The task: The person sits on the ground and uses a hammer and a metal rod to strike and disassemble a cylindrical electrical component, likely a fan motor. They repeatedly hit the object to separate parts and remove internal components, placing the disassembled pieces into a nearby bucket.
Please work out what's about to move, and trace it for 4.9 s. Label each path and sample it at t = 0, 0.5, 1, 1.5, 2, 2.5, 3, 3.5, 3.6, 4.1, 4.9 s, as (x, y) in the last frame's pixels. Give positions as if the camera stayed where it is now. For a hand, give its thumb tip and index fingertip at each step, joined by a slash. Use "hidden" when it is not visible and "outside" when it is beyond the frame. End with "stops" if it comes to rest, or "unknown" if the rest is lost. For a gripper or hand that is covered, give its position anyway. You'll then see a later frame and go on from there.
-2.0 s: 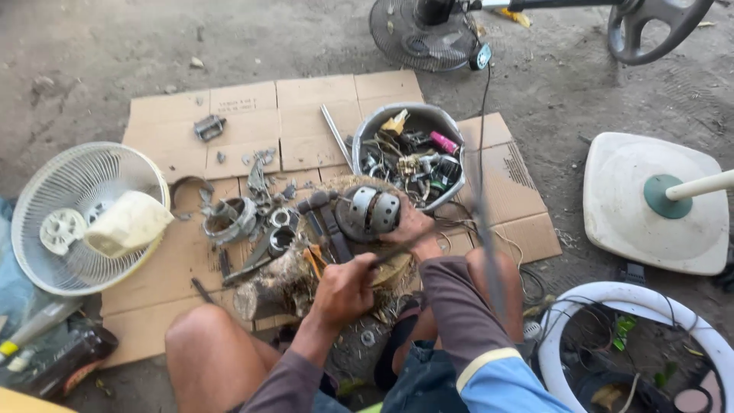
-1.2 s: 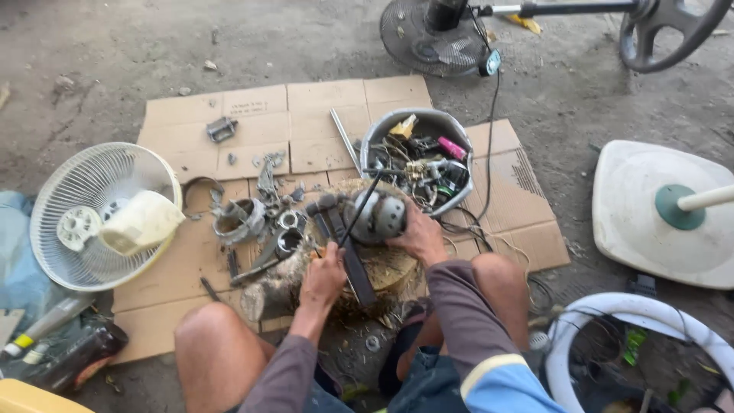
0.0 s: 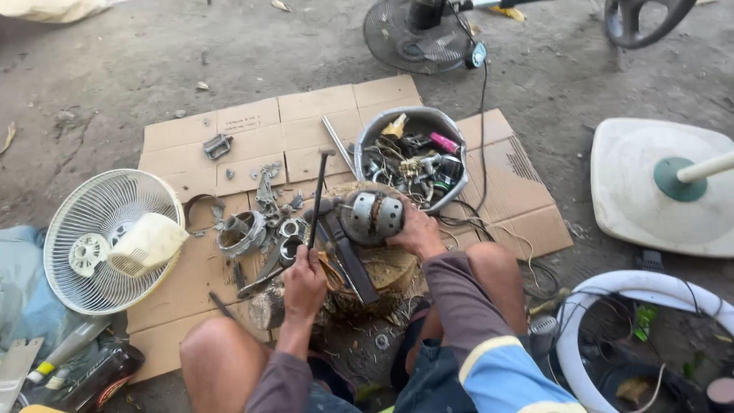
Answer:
black T-handle socket wrench: (319, 195) (317, 215) (324, 213) (418, 249) (404, 248) (419, 244) (447, 258) (375, 221) (391, 224) (302, 197) (329, 156)
perforated metal motor end cap: (362, 212) (366, 216) (357, 221) (361, 215) (358, 217) (356, 220) (355, 222) (336, 220) (336, 220) (336, 220) (323, 209)
left hand: (321, 255)/(323, 262) (304, 268)/(304, 275) (326, 266)/(326, 274) (368, 278)/(371, 271) (364, 272)/(366, 273) (369, 273)/(367, 275) (383, 279)/(380, 283) (353, 266)/(349, 269) (362, 266)/(355, 273) (334, 239)/(325, 250) (311, 206)/(307, 209)

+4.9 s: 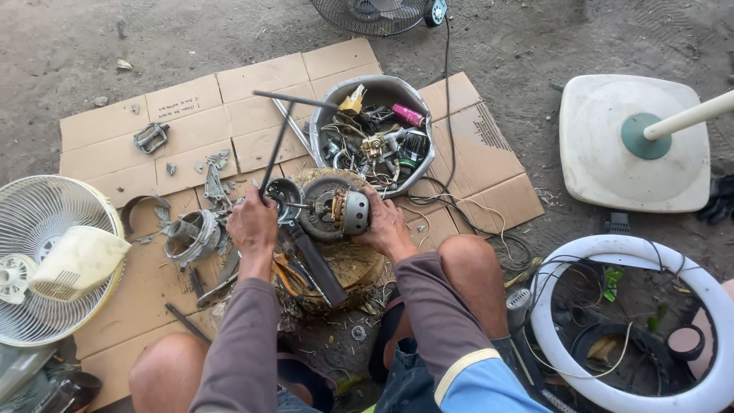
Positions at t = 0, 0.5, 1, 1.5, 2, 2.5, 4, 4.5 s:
black T-handle socket wrench: (280, 140) (318, 101) (297, 155) (341, 155) (332, 160) (317, 238) (305, 236) (306, 240)
perforated metal motor end cap: (282, 200) (292, 147) (358, 131) stops
left hand: (266, 200)/(262, 203) (284, 153)/(272, 153) (295, 207)/(294, 216) (328, 219)/(320, 207) (319, 219)/(307, 221) (292, 312)/(292, 304) (288, 297)/(287, 286) (290, 300)/(298, 298)

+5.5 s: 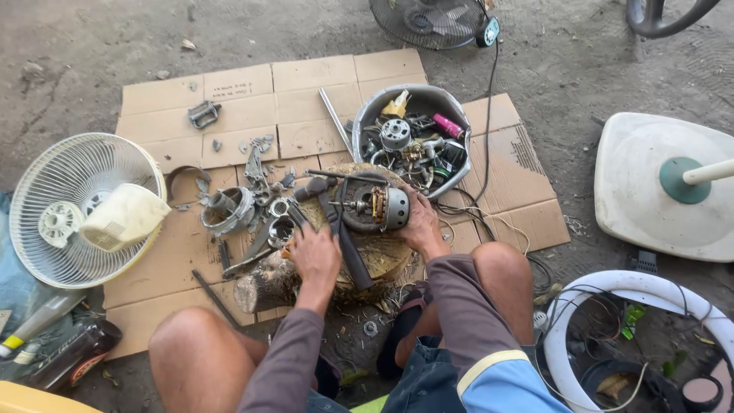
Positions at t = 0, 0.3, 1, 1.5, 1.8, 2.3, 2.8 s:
black T-handle socket wrench: (341, 211) (336, 235) stops
left hand: (335, 238)/(329, 234) (355, 223)/(359, 197) (337, 212)/(343, 201) (352, 180)/(349, 179) (362, 211)/(367, 204) (351, 216)/(353, 197) (351, 222)/(346, 191)

